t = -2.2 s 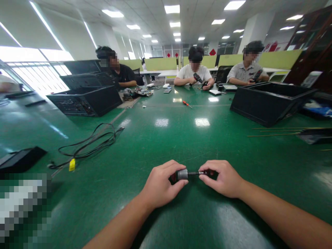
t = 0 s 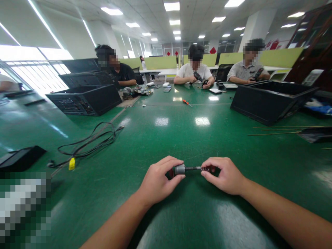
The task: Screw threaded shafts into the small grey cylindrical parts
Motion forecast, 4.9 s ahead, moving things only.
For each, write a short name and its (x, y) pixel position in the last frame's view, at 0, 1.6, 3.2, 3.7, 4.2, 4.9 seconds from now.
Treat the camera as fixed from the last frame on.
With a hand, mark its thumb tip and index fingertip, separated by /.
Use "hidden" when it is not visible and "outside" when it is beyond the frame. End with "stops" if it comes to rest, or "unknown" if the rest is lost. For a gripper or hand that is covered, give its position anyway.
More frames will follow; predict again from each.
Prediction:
grey cylindrical part with shaft: (179, 169) (70, 220) (70, 220) (112, 195) (138, 179) (184, 174)
dark red coiled threaded piece: (209, 169) (207, 176) hidden hidden hidden (202, 174)
left hand: (182, 176)/(185, 166) (182, 205)/(191, 187) unknown
right hand: (203, 173)/(202, 173) (197, 184)/(196, 182) (200, 193)/(210, 193) (200, 193)/(210, 192) (197, 190)/(200, 186) (198, 187)/(193, 174)

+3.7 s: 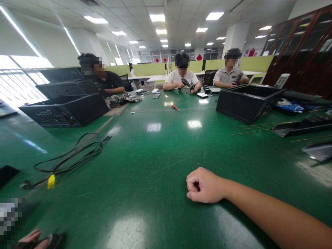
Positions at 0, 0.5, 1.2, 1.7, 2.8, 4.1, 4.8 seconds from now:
grey cylindrical part with shaft: (97, 210) (126, 190) (173, 180) (176, 182) stops
right hand: (190, 196)/(198, 195) (186, 194)/(189, 189) (187, 191)/(183, 178) (185, 187)/(185, 187) (186, 185)/(184, 184) stops

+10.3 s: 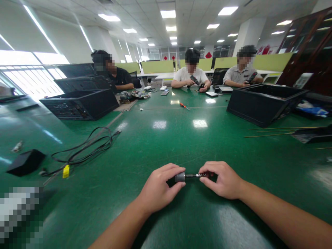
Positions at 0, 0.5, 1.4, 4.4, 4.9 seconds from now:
grey cylindrical part with shaft: (180, 178) (180, 177) (154, 161) (128, 202) (185, 178)
left hand: (182, 183)/(188, 173) (182, 182)/(188, 173) (157, 164)/(157, 153) (138, 210)/(137, 197) (186, 185)/(192, 176)
right hand: (202, 179)/(199, 178) (203, 179)/(200, 177) (203, 176)/(201, 175) (199, 207)/(189, 189) (197, 200)/(192, 180)

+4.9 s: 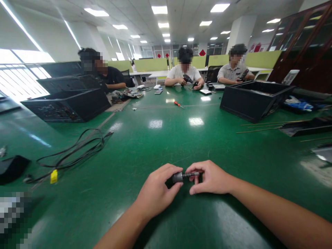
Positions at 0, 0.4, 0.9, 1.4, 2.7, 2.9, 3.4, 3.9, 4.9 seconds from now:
left hand: (179, 185)/(185, 175) (184, 187)/(190, 176) (186, 188)/(191, 177) (184, 187)/(189, 175) stops
right hand: (189, 198)/(185, 179) (189, 192)/(185, 182) (190, 187)/(188, 183) (189, 184)/(188, 183) (191, 182)/(188, 182) stops

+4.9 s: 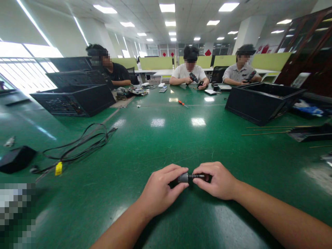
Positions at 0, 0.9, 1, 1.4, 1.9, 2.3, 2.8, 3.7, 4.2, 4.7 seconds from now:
grey cylindrical part with shaft: (183, 178) (183, 177) (183, 177) (183, 177) (182, 177) (181, 176) (181, 176) (179, 175) stops
left hand: (185, 184)/(191, 173) (185, 184)/(190, 173) (186, 184)/(191, 173) (185, 184)/(190, 173) (184, 183)/(190, 172) (184, 182)/(189, 171) (182, 182)/(189, 171) (180, 180)/(187, 170) stops

